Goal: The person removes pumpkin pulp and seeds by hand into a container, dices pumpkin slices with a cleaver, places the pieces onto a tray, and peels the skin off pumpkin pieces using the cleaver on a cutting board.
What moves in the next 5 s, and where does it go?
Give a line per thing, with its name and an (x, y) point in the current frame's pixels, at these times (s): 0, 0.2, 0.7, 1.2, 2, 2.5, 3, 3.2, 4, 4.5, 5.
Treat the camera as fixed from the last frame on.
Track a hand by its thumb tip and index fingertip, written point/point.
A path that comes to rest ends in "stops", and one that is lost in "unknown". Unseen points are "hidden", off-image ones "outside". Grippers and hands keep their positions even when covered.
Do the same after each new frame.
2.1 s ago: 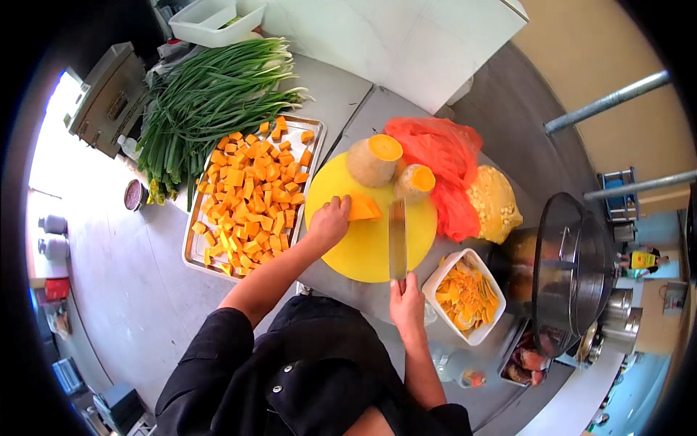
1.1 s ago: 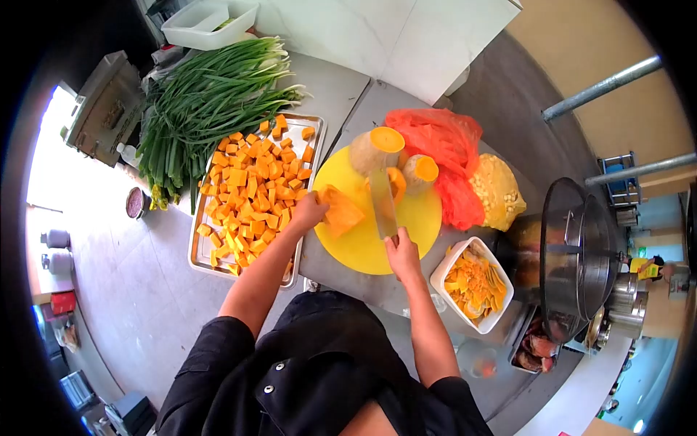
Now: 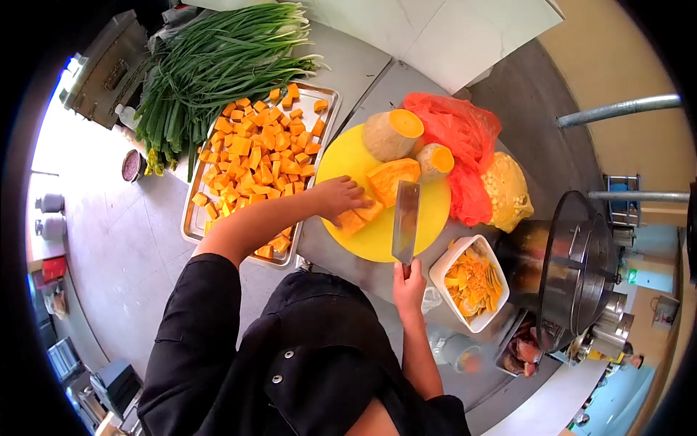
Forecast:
steel cleaver: (405, 221) (400, 222) (365, 208) (357, 206) (383, 242) (304, 191) (391, 252) (363, 243) (412, 241) (406, 164) (414, 197)
peeled pumpkin wedge: (355, 215) (359, 214) (351, 219) (343, 218) (363, 211) (288, 172) hidden hidden hidden hidden hidden
peeled pumpkin wedge: (392, 178) (392, 178) (392, 178) (392, 178) (392, 178) (392, 178) (392, 178) (392, 178) (386, 190) (379, 189) (381, 195)
left hand: (340, 225)/(372, 202) (356, 236)/(364, 199) (341, 240)/(342, 216) (331, 240)/(334, 224) (365, 234)/(374, 203) (296, 178)/(281, 152) (374, 208)/(363, 185) (372, 215)/(369, 199) (374, 202)/(364, 199) (362, 196)/(355, 193) (366, 195)/(391, 185)
right hand: (396, 263)/(405, 266) (394, 264)/(404, 268) (371, 246)/(378, 245) (364, 251)/(372, 247) (372, 272)/(375, 276) (305, 230)/(311, 232) (377, 280)/(379, 284) (350, 265)/(352, 268) (399, 276)/(406, 282) (393, 219)/(402, 217) (404, 240)/(412, 245)

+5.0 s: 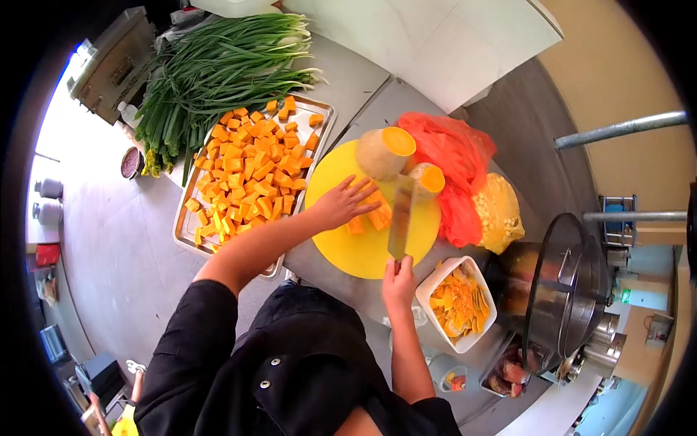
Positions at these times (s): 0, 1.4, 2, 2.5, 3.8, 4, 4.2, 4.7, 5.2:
steel cleaver: (401, 217) (356, 215) (345, 215) (339, 209) (378, 217) (353, 205) (306, 170) (378, 227) (415, 260)
peeled pumpkin wedge: (368, 213) (345, 217) (337, 218) (332, 221) (367, 204) (351, 191) (296, 146) hidden hidden
left hand: (354, 213)/(379, 203) (335, 237)/(337, 213) (328, 231)/(329, 212) (317, 231)/(317, 214) (367, 228)/(372, 195) (355, 214)/(356, 183) (309, 173)/(301, 142) (335, 166)/(335, 158) (424, 206)/(437, 176)
right hand: (389, 259)/(397, 264) (357, 253)/(366, 253) (349, 255)/(359, 252) (342, 254)/(352, 252) (367, 244)/(371, 252) (346, 234)/(351, 239) (309, 199)/(318, 203) (374, 261)/(378, 268) (403, 294)/(405, 300)

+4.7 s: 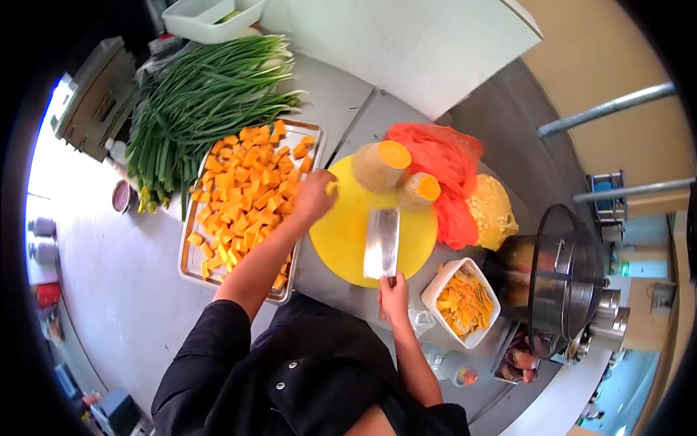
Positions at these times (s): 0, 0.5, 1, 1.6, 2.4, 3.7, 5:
steel cleaver: (381, 243) (419, 270) (412, 263) (414, 273) (418, 259) (414, 248) (408, 253)
small pumpkin end piece with skin: (419, 191) (417, 198) (379, 248) (379, 254) (381, 254) (373, 252) (372, 256)
left hand: (335, 189)/(333, 182) (422, 218)/(431, 187) (394, 268)/(399, 232) (394, 267)/(399, 251) (390, 262)/(399, 249) (384, 261)/(395, 251) (387, 274)/(394, 260)
right hand: (382, 275)/(386, 282) (412, 303)/(414, 307) (410, 300)/(416, 286) (423, 310)/(425, 301) (433, 294)/(426, 295) (425, 275)/(414, 280) (417, 287)/(415, 282)

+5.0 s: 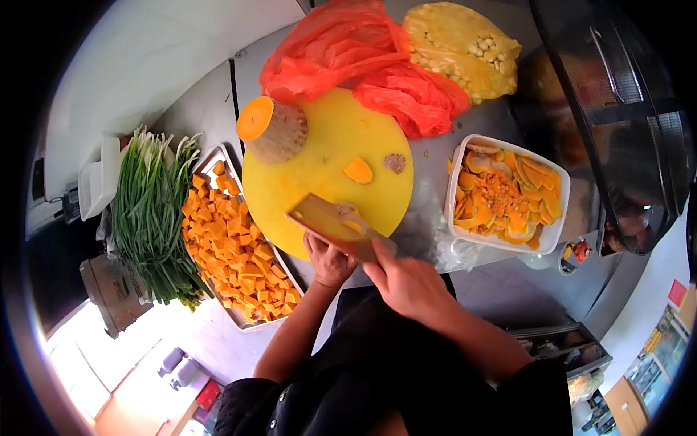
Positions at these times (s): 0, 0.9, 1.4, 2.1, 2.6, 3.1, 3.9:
steel cleaver: (332, 227) (342, 191) (335, 198) (351, 256) (313, 210) (337, 222) (335, 208)
small pumpkin end piece with skin: (339, 226) (341, 224) (337, 227) (329, 228) (326, 237) (331, 226) (330, 227)
right hand: (370, 267)/(377, 248) (376, 213)/(372, 211) (375, 225)/(372, 224) (386, 300)/(394, 267) (342, 238)/(352, 223) (380, 255)/(379, 244) (376, 231)/(376, 234)

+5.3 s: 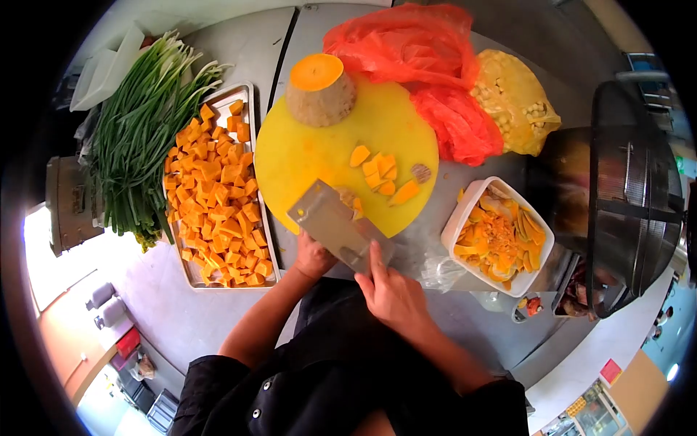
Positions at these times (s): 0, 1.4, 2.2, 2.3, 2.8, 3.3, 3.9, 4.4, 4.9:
steel cleaver: (340, 227) (366, 218) (363, 207) (366, 210) (362, 191) (363, 224) (348, 247) (348, 216) (350, 196)
left hand: (342, 239)/(345, 221) (343, 231)/(346, 211) (348, 228)/(346, 210) (348, 227)/(346, 208) (349, 226)/(344, 209) (346, 237)/(344, 219) stops
right hand: (359, 276)/(377, 243) (400, 267)/(396, 252) (397, 248)/(387, 242) (396, 250)/(387, 243) (385, 225)/(377, 230) (389, 278)/(397, 250) (365, 299)/(388, 262) (380, 267)/(386, 247) (375, 236)/(372, 224)

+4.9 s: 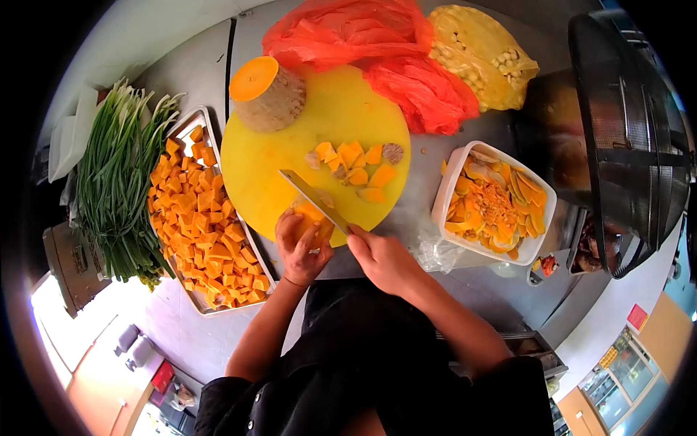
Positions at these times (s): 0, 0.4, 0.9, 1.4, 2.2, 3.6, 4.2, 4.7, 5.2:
steel cleaver: (315, 199) (337, 219) (332, 207) (339, 192) (294, 184) (306, 229) (287, 201) (310, 222) (301, 192)
small pumpkin end piece with skin: (311, 217) (314, 215) (313, 215) (314, 217) (304, 221) (303, 222) (302, 224) (301, 217) (298, 225)
left hand: (323, 239)/(317, 225) (323, 237)/(317, 225) (324, 238)/(317, 226) (327, 237)/(314, 218) (319, 234)/(309, 217) (315, 247)/(303, 226) (316, 238)/(305, 221) (311, 237)/(304, 218) (316, 234)/(297, 218)
right hand: (349, 236)/(346, 222) (377, 260)/(370, 246) (363, 247)/(358, 235) (375, 239)/(371, 220) (328, 224)/(332, 215) (352, 280)/(359, 249) (321, 234)/(327, 223) (352, 259)/(353, 239) (336, 226)/(333, 209)

